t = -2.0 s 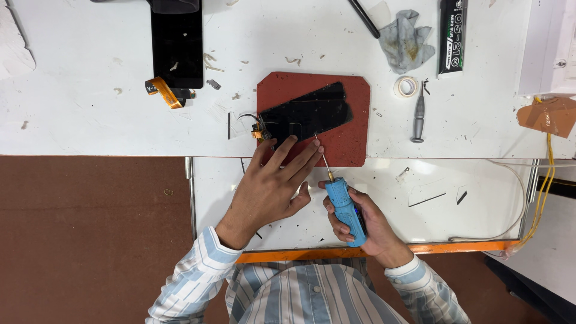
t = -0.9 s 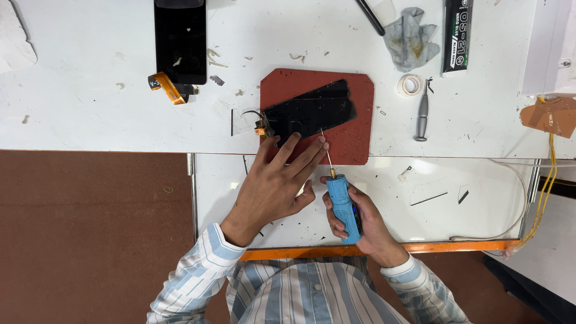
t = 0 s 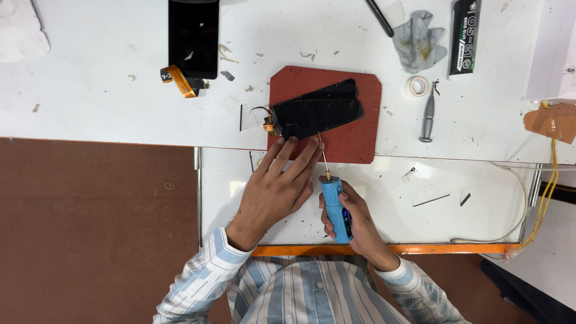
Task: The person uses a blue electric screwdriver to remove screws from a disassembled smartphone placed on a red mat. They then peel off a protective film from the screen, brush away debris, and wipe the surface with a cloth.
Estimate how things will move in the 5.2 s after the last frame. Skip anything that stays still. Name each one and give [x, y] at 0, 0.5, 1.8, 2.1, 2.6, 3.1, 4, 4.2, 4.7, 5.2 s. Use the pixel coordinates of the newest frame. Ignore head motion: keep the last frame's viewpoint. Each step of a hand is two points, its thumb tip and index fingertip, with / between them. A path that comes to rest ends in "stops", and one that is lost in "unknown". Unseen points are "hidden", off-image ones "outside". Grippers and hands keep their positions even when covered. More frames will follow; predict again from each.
blue electric screwdriver: [337, 210] [337, 210] [309, 216] [309, 215] [315, 219] [312, 219] [321, 165] stops
left hand: [313, 178]/[319, 148] [304, 181]/[305, 149] [301, 185]/[305, 148] [302, 185]/[306, 145] unknown
right hand: [344, 192]/[320, 179] [338, 193]/[317, 185] [320, 197]/[298, 204] [320, 196]/[298, 205] [327, 201]/[305, 201] [323, 200]/[302, 192] [312, 167]/[319, 137] stops

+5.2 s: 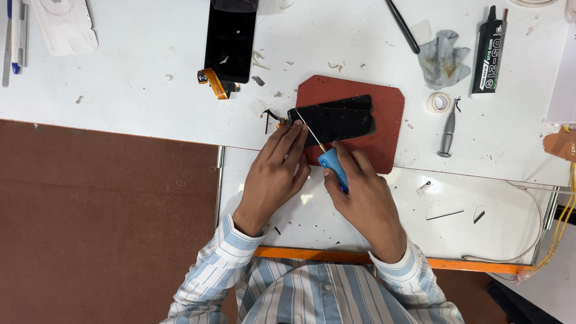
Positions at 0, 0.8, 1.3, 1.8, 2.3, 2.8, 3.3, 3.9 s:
blue electric screwdriver: [337, 171] [333, 171] [332, 172] [335, 174] [338, 174] [360, 170] [379, 163] [378, 165]
left hand: [303, 160]/[305, 128] [305, 161]/[305, 130] [305, 162]/[308, 128] [308, 163]/[311, 128] [312, 162]/[318, 128] [318, 157]/[323, 124] [343, 148]/[350, 111] [344, 151]/[354, 113]
right hand: [328, 173]/[338, 145] [323, 171]/[334, 139] [322, 172]/[337, 143] [324, 173]/[341, 145] [329, 172]/[345, 146] [350, 166]/[365, 139] [365, 160]/[377, 133] [366, 163]/[380, 138]

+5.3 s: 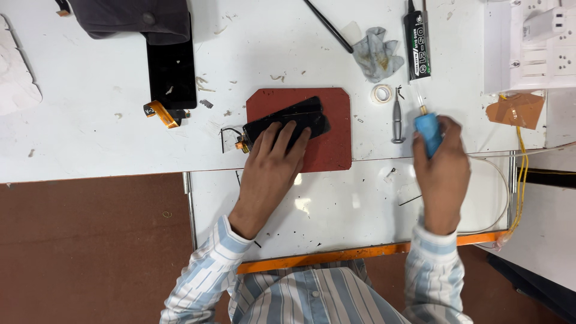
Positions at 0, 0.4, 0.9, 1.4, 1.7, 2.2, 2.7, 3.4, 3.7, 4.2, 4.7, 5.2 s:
black phone screen with flex cable: [286, 125] [285, 126] [293, 134] stops
blue electric screwdriver: [431, 139] [451, 135] stops
black brush with reddish bristles: [326, 22] [326, 22] [331, 21] [333, 152] [322, 159] [338, 147] [337, 148] [336, 157] [312, 148] [328, 135] [287, 160] [279, 168]
left hand: [300, 154]/[307, 129] [285, 147]/[273, 118] [291, 159]/[292, 132] [287, 169]/[299, 139] [286, 170]/[296, 141] [286, 167]/[295, 141] [286, 169]/[296, 142] [289, 165]/[297, 142] [292, 159]/[273, 125] [272, 169]/[250, 117] stops
right hand: [419, 134]/[442, 119] [414, 96]/[424, 76] [348, 44]/[347, 36] [353, 170]/[341, 149] [344, 178]/[330, 155] [359, 171]/[348, 147] [351, 173]/[343, 151] [353, 177]/[341, 152] [335, 167]/[327, 143] [334, 157]/[324, 134] [314, 168]/[298, 145] [311, 173]/[297, 152]

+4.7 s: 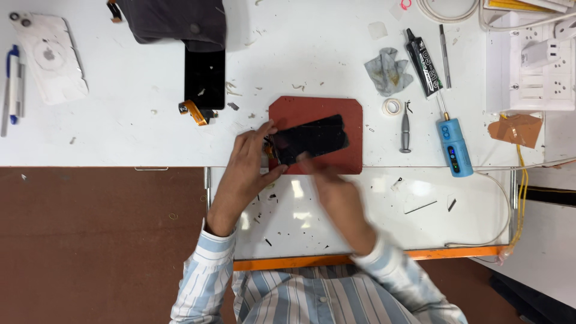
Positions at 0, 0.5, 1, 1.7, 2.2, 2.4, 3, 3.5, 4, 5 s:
black phone screen with flex cable: [310, 140] [310, 140] [311, 140] [307, 135] [316, 142] [321, 144] [313, 180] [303, 145] [305, 134] [305, 134]
black brush with reddish bristles: [304, 161] [296, 168] [335, 166] [374, 82] [389, 56] stops
stained grey cloth: [388, 72] [388, 72] [388, 72] [388, 72] [388, 72] [388, 72] [388, 72] [391, 69] [390, 112] [343, 168]
left hand: [285, 172]/[273, 124] [286, 172]/[272, 123] [286, 172]/[272, 125] [285, 170]/[283, 123] [295, 169]/[295, 159] [302, 178]/[299, 168] [315, 191]/[315, 180] [305, 132]/[318, 120] [313, 125]/[283, 86] [344, 168]/[342, 158]
right hand: [325, 174]/[311, 152] [321, 180]/[309, 158] [344, 195]/[335, 166] [394, 123]/[397, 92] [353, 137]/[348, 102] [316, 170]/[309, 145] [330, 187]/[323, 175] [390, 76]/[400, 54] [389, 127]/[391, 107] [353, 172]/[354, 160]

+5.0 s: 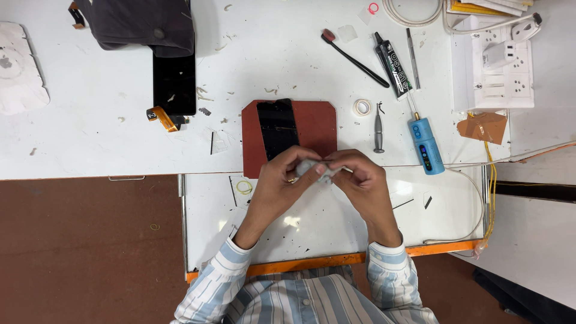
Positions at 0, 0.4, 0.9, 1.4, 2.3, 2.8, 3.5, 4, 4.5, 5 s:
stained grey cloth: [318, 170] [324, 180] [319, 198] [304, 158] [267, 111] [279, 148] [275, 123] [282, 141] [282, 141] [315, 120]
left hand: [321, 170]/[318, 161] [320, 190]/[318, 177] [316, 199]/[302, 191] [292, 171]/[268, 133] [294, 174]/[260, 114] [294, 176]/[267, 116] stops
right hand: [331, 174]/[331, 162] [333, 188]/[336, 166] [326, 216]/[329, 204] [310, 169]/[308, 148] [276, 116]/[268, 105] [296, 158]/[281, 139] [296, 139]/[281, 121] [300, 153]/[284, 131] [296, 154]/[283, 131] [316, 123]/[313, 109]

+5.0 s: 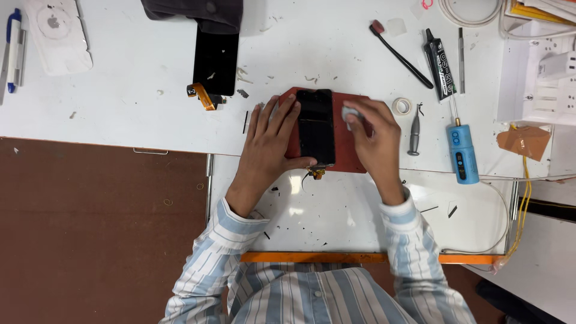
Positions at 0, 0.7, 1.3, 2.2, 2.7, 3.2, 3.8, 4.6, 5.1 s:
black phone screen with flex cable: [316, 128] [314, 131] [315, 131] [311, 132] [311, 132] [311, 132] [316, 129] [340, 126] [341, 128]
stained grey cloth: [351, 113] [328, 113] [328, 108] [326, 137] [325, 136] [326, 135] [358, 137] [322, 151] [321, 123]
left hand: [316, 170]/[295, 105] [315, 170]/[301, 123] [314, 170]/[301, 123] [300, 137]/[295, 110] [238, 119]/[237, 107] [237, 137]/[255, 119] [311, 176]/[308, 138] [320, 175]/[313, 158] [312, 178]/[312, 163]
right hand: [348, 117]/[348, 102] [332, 120]/[328, 107] [334, 118]/[331, 101] [330, 142]/[327, 133] [324, 141]/[325, 132] [326, 143]/[326, 127] [349, 143]/[354, 127] [326, 160]/[325, 147] [324, 134]/[322, 123]

